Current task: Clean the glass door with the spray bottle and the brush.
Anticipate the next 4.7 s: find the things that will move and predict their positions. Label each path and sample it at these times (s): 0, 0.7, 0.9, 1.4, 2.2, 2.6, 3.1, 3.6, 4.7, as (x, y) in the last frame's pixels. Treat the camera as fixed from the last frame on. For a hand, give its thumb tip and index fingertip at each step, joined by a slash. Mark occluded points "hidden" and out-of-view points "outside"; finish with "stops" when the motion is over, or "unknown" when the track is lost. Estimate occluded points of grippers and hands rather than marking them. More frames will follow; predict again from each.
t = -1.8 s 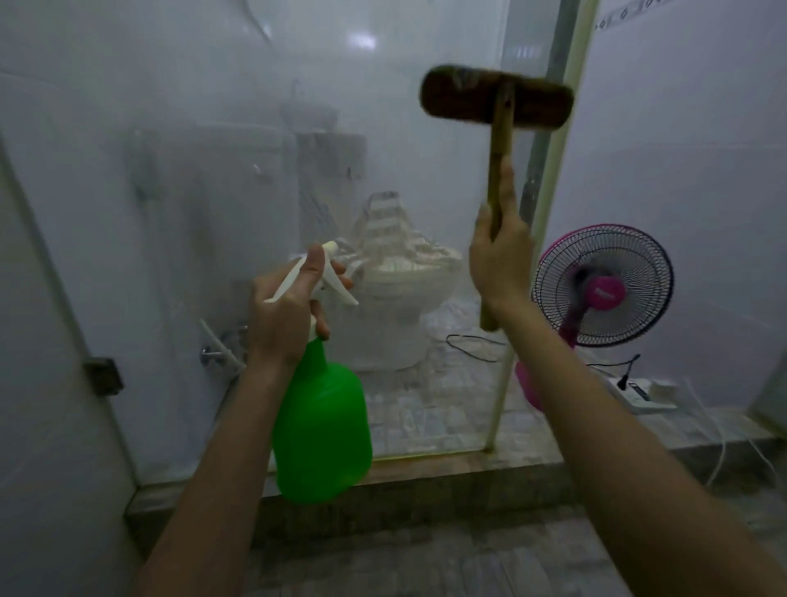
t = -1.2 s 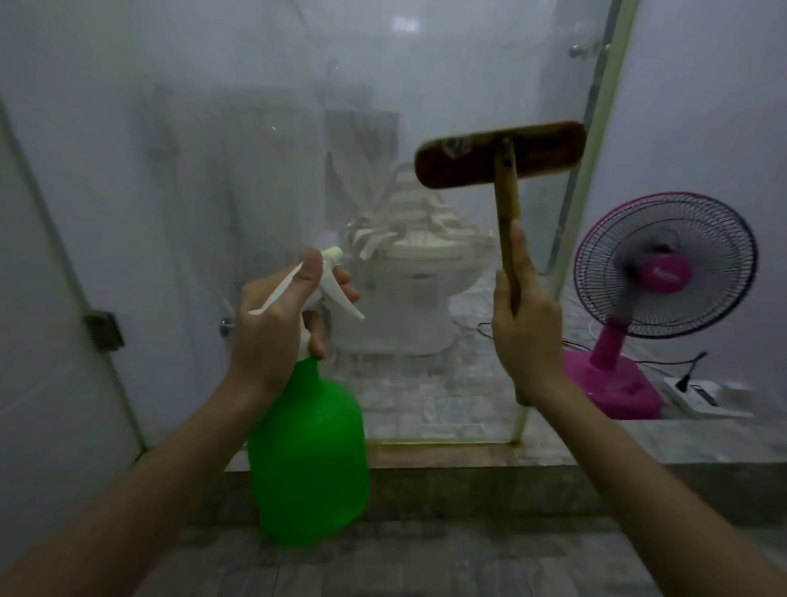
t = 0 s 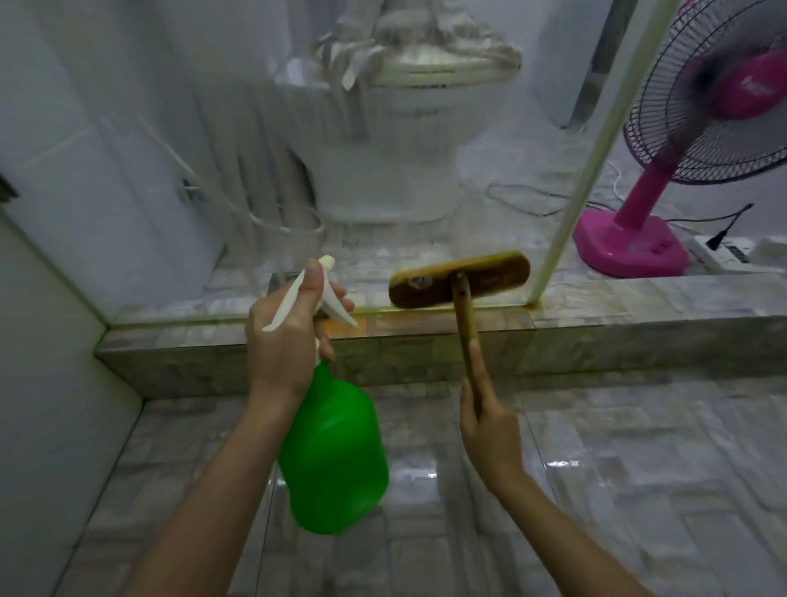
green spray bottle: (330, 431) (294, 466) (282, 477) (206, 526) outside outside outside outside (53, 579)
wooden scrub brush: (465, 310) (513, 231) (479, 321) (373, 260) (272, 299) (146, 296) (169, 312) (137, 305) (252, 226)
left hand: (306, 261)/(339, 288) (280, 309)/(314, 320) (265, 315)/(300, 330) (172, 342)/(219, 357) outside outside outside outside outside/(36, 373)
right hand: (461, 385)/(478, 339) (493, 318)/(519, 278) (473, 393)/(488, 349) (398, 347)/(394, 294) (353, 368)/(286, 316) (254, 345)/(171, 305) (275, 357)/(195, 320) (246, 355)/(161, 315) (300, 309)/(283, 252)

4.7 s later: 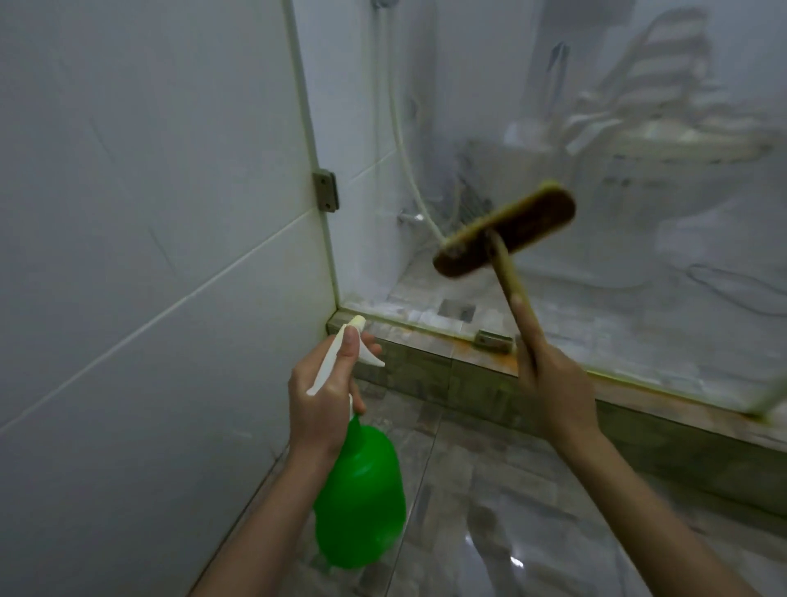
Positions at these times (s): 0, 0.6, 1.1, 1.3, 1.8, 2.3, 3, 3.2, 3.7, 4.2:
green spray bottle: (359, 471) (412, 529) (450, 549) (455, 533) (469, 502) (468, 503) (451, 498) (440, 490) (361, 473) (297, 457)
wooden scrub brush: (503, 265) (614, 233) (645, 425) (643, 425) (640, 423) (680, 433) (678, 434) (579, 405) (504, 384) (430, 358)
left hand: (347, 320)/(379, 333) (426, 377)/(444, 378) (471, 397)/(493, 406) (490, 386)/(506, 420) (495, 365)/(502, 414) (481, 371)/(509, 388) (459, 369)/(484, 378) (446, 368)/(465, 368) (360, 359)/(376, 356) (288, 351)/(307, 348)
right hand: (517, 341)/(526, 291) (602, 323)/(632, 275) (623, 475)/(655, 437) (631, 423)/(664, 389) (630, 415)/(664, 382) (662, 416)/(686, 379) (663, 419)/(690, 384) (569, 395)/(589, 358) (496, 375)/(514, 337) (419, 348)/(438, 317)

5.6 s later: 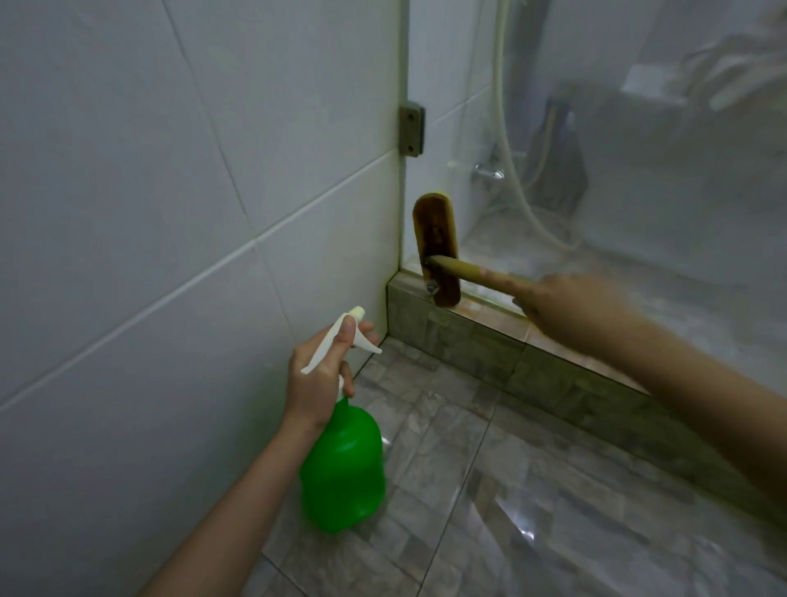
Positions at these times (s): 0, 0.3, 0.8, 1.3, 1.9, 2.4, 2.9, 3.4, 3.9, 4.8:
green spray bottle: (344, 447) (352, 452) (354, 482) (409, 520) (473, 505) (545, 528) (578, 557) (609, 557) (658, 506) (735, 476)
wooden scrub brush: (455, 266) (430, 264) (489, 287) (608, 335) (743, 321) outside outside outside outside outside
left hand: (350, 313)/(364, 313) (351, 321)/(373, 320) (356, 334)/(376, 334) (430, 366)/(457, 369) (491, 354)/(517, 361) (580, 370)/(599, 371) (625, 397)/(636, 396) (647, 385)/(676, 404) (717, 296)/(728, 325) outside
right hand: (525, 294)/(481, 261) (489, 317)/(445, 261) (550, 358)/(509, 289) (664, 439)/(649, 362) (728, 418)/(775, 369) outside outside outside outside outside

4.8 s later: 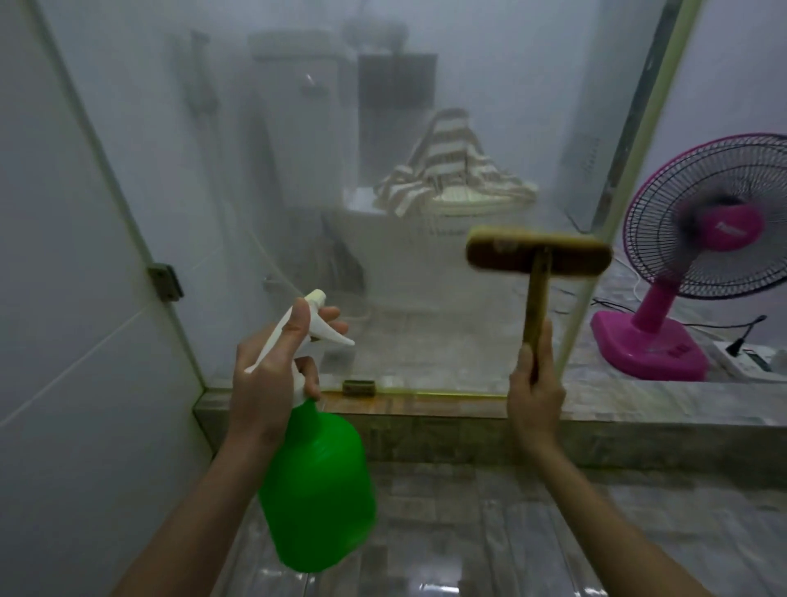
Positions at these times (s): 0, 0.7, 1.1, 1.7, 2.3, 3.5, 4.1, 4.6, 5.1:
green spray bottle: (315, 462) (347, 365) (336, 153) hidden hidden hidden hidden hidden hidden
wooden scrub brush: (539, 286) (511, 98) (532, 4) outside outside outside hidden hidden hidden
left hand: (297, 300)/(335, 309) (327, 218)/(361, 231) (296, 27)/(337, 79) unknown
right hand: (521, 346)/(544, 312) (510, 192)/(537, 144) (509, 127)/(543, 75) outside outside unknown

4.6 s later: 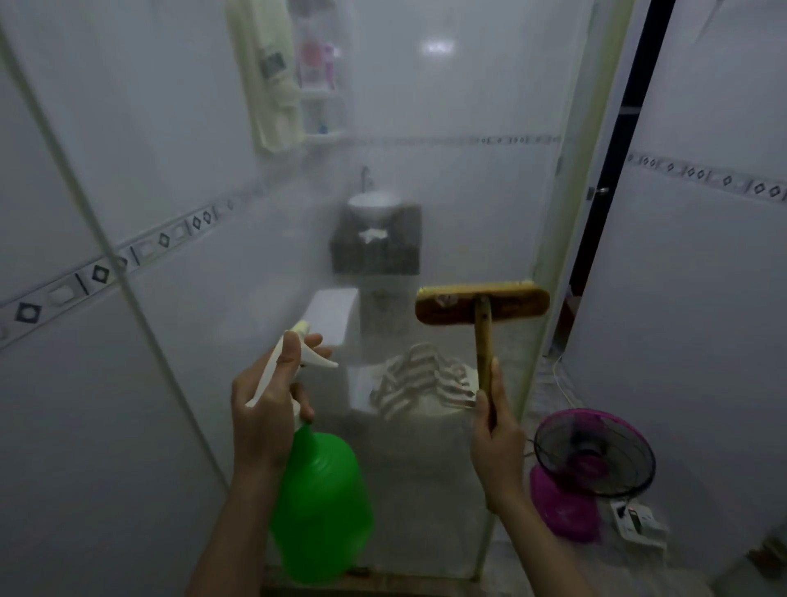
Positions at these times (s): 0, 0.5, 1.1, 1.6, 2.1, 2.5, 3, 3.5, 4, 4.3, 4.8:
green spray bottle: (320, 480) (210, 496) (125, 502) (114, 483) (156, 443) (230, 441) (275, 453) (261, 507) (237, 550) (225, 536) outside
wooden scrub brush: (483, 335) (357, 317) (219, 237) (218, 148) (367, 65) (478, 113) (507, 132) (463, 241) (375, 332) (351, 345) (254, 445)
left hand: (284, 331)/(320, 334) (172, 340)/(211, 337) (76, 346)/(131, 348) (56, 323)/(121, 323) (130, 262)/(172, 266) (214, 259)/(257, 262) (250, 272)/(299, 276) (241, 327)/(280, 332) (216, 401)/(251, 396) (189, 421)/(220, 411) outside
right hand: (477, 396)/(491, 357) (371, 377)/(375, 334) (259, 292)/(255, 249) (258, 221)/(262, 175) (374, 145)/(393, 90) (473, 182)/(497, 134) (502, 201)/(527, 154) (471, 306)/(485, 262) (394, 391)/(402, 352) (374, 407)/(376, 368) (307, 480)/(289, 449)

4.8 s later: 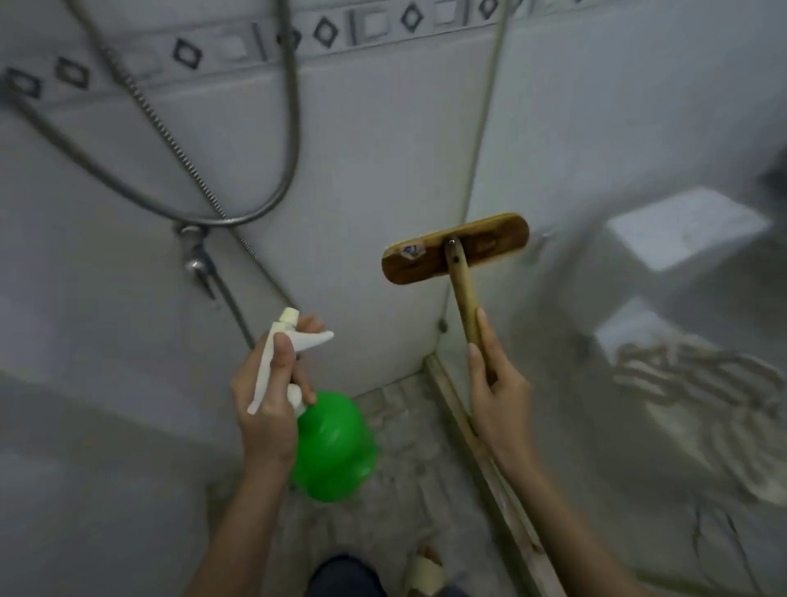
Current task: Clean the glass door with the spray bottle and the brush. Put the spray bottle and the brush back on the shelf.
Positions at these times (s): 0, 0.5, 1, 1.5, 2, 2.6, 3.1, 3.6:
green spray bottle: (327, 430) outside hidden hidden hidden hidden hidden hidden
wooden scrub brush: (461, 278) (234, 480) outside hidden hidden hidden outside outside
left hand: (282, 325)/(315, 314) outside unknown
right hand: (470, 349)/(482, 311) (274, 512)/(259, 471) outside unknown

